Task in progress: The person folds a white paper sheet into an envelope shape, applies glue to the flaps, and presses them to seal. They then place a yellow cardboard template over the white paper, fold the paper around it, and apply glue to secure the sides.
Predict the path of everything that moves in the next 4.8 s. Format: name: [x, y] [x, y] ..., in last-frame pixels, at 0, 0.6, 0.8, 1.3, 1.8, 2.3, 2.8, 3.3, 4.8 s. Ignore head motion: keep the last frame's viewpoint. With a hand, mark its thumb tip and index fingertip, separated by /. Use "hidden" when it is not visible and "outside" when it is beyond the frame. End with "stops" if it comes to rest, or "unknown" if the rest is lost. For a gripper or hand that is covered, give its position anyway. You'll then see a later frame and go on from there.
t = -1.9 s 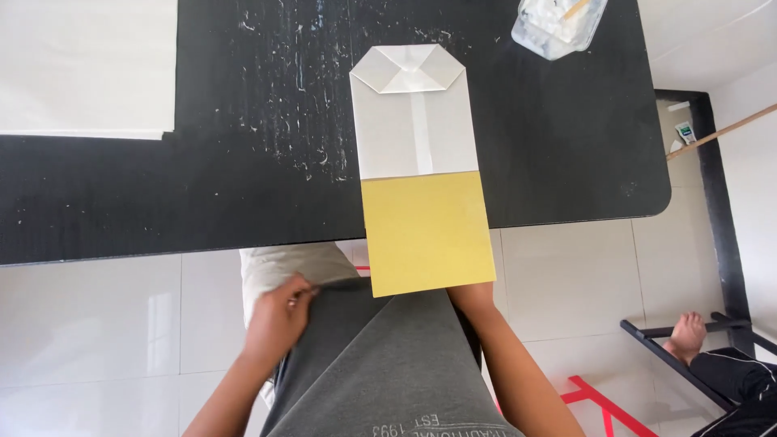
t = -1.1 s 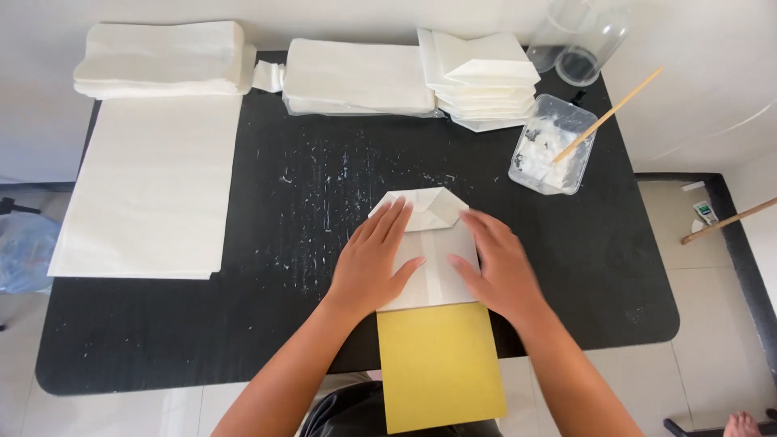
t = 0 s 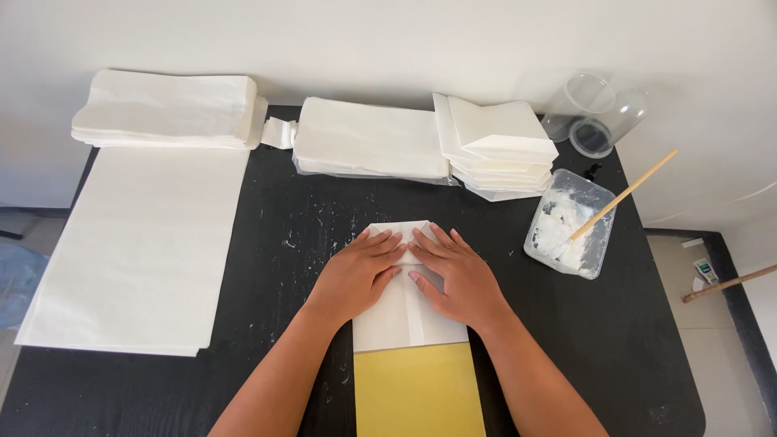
left hand: [398, 268]/[409, 250] [391, 267]/[394, 251] [394, 265]/[395, 235] [389, 266]/[390, 245] [389, 266]/[391, 238] [390, 265]/[392, 240] [391, 264]/[386, 229] [391, 266]/[402, 249] [392, 267]/[400, 258]
right hand: [412, 276]/[408, 249] [425, 265]/[415, 252] [418, 262]/[409, 240] [432, 246]/[437, 224] [463, 236]/[460, 211] [419, 263]/[413, 236] [421, 252]/[425, 227] [420, 264]/[414, 244] [427, 257]/[421, 246]

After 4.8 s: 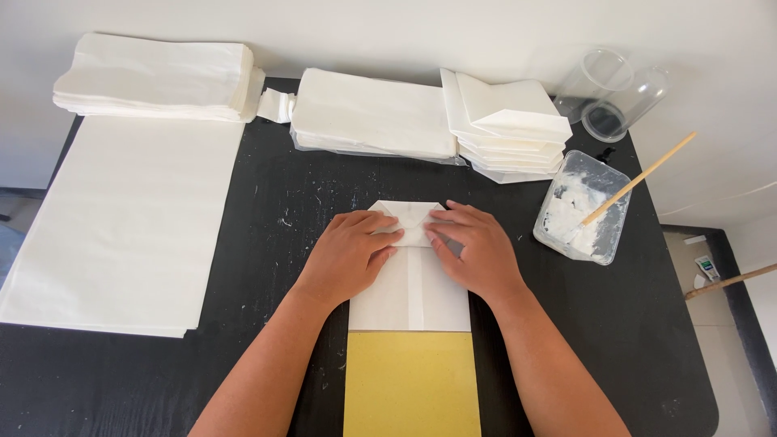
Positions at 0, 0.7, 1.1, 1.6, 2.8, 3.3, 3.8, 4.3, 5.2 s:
folded white paper envelope: [409, 267] [410, 266] [409, 267] [409, 269] [401, 300] [447, 251] [497, 186] [475, 191] [559, 177]
yellow cardboard template: [409, 337] [410, 337] [409, 337] [410, 340] [396, 384] [389, 319] [398, 204] [381, 203] [337, 189]
left hand: [394, 249]/[402, 241] [392, 252]/[395, 248] [404, 254]/[399, 217] [392, 246]/[385, 215] [397, 233]/[374, 192] [314, 186]/[364, 177] [306, 182]/[311, 194] [281, 173]/[292, 186] [214, 167]/[220, 163]
right hand: [430, 240]/[424, 228] [427, 251]/[423, 246] [424, 251]/[420, 222] [431, 247]/[428, 218] [431, 246]/[433, 213] [519, 202]/[527, 177] [603, 193]/[602, 201] [574, 193]/[559, 203] [656, 189]/[639, 202]

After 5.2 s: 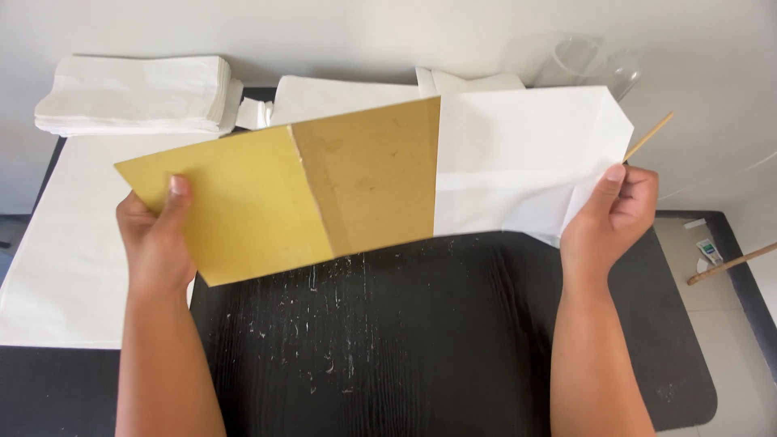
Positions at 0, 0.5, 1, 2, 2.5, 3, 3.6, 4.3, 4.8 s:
folded white paper envelope: [528, 163] [596, 119] [523, 93] [491, 102] [493, 95] [496, 88] [479, 110] [476, 104] [458, 101]
yellow cardboard template: [310, 191] [242, 117] [311, 265] [343, 293] [343, 292] [342, 295] [351, 303] [360, 302] [359, 303]
left hand: [181, 175]/[190, 172] [126, 170]/[139, 162] [241, 332]/[189, 290] [291, 367]/[268, 322] [291, 366]/[269, 323] [291, 367]/[270, 324] [301, 384]/[284, 344] [316, 393]/[300, 353] [321, 397]/[303, 356]
right hand: [621, 167]/[608, 182] [644, 184]/[645, 167] [543, 162]/[568, 118] [490, 116]/[489, 122] [493, 113]/[493, 106] [497, 107]/[501, 94] [475, 149]/[477, 119] [501, 122]/[496, 119] [478, 136]/[482, 124]

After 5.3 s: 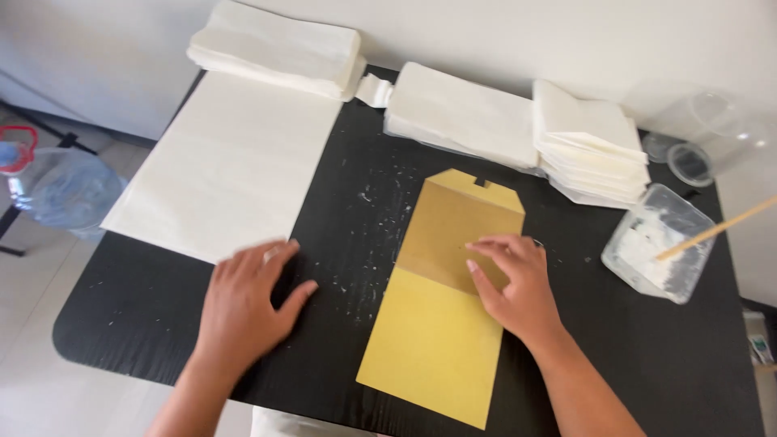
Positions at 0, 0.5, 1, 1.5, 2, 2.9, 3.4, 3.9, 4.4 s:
white paper sheet: [234, 164] [230, 165] [230, 167] [229, 165] [229, 164] [229, 162] [230, 163] [223, 165] [208, 152]
left hand: [312, 286]/[299, 250] [256, 258]/[274, 232] [205, 243]/[225, 219] [192, 223]/[207, 206] [197, 233]/[217, 204] [247, 246]/[255, 215] [255, 259]/[251, 247] [246, 230]/[239, 239] [228, 197]/[233, 178]
right hand: [473, 265]/[468, 246] [477, 268]/[469, 250] [475, 271]/[468, 255] [474, 272]/[467, 255] [476, 270]/[469, 255] [476, 270]/[470, 255] [481, 265]/[474, 252] [493, 252]/[489, 239] [367, 137]/[366, 108]

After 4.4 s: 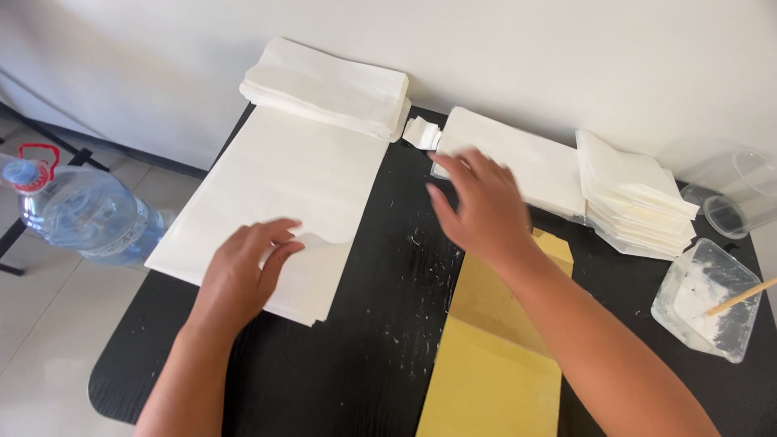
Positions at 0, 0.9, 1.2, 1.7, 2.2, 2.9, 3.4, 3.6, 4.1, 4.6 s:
yellow cardboard template: [504, 337] [504, 337] [504, 337] [504, 337] [504, 337] [504, 337] [469, 390] [479, 399] [356, 221] [450, 325]
white paper sheet: [279, 202] [259, 193] [242, 194] [284, 298] [559, 346] [563, 325] [548, 315] [548, 316] [582, 317] [550, 308]
left hand: [293, 246]/[299, 227] [257, 248]/[293, 250] [277, 275]/[271, 290] [240, 407]/[251, 402] [338, 282]/[376, 289] [479, 227]/[476, 209] [484, 186]/[489, 183] [471, 190]/[478, 188] [339, 121]/[341, 116] [489, 164]/[485, 149]
right hand: [436, 189]/[437, 161] [383, 117]/[374, 124] [386, 121]/[377, 132] [374, 284]/[355, 253] [723, 294]/[737, 263] [589, 302]/[602, 266] [571, 308]/[572, 269] [572, 311]/[571, 272] [572, 306]/[572, 264] [560, 311]/[568, 269]

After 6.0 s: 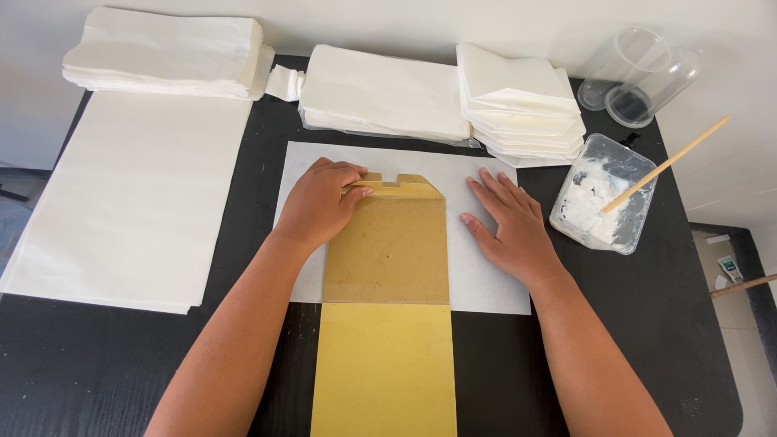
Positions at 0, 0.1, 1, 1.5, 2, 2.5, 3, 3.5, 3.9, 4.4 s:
yellow cardboard template: [387, 303] [387, 304] [389, 308] [388, 311] [387, 309] [389, 311] [388, 312] [385, 313] [382, 312] [375, 314]
white paper sheet: [404, 226] [404, 226] [404, 226] [404, 226] [404, 226] [404, 226] [404, 226] [397, 229] [394, 228] [351, 224]
left hand: [364, 185]/[360, 196] [364, 186]/[360, 197] [367, 192]/[362, 201] [367, 194]/[362, 204] [368, 194]/[365, 195] [417, 291]/[428, 207] [413, 305]/[409, 207] [413, 307]/[410, 207] [410, 309]/[410, 209] [405, 309]/[402, 205]
right hand: [463, 217]/[468, 183] [464, 216]/[468, 183] [464, 216]/[468, 182] [462, 216]/[466, 183] [462, 217]/[467, 183] [462, 217]/[467, 183] [463, 213]/[486, 179] [483, 224]/[510, 192] [499, 236]/[521, 196] [430, 226]/[422, 177]

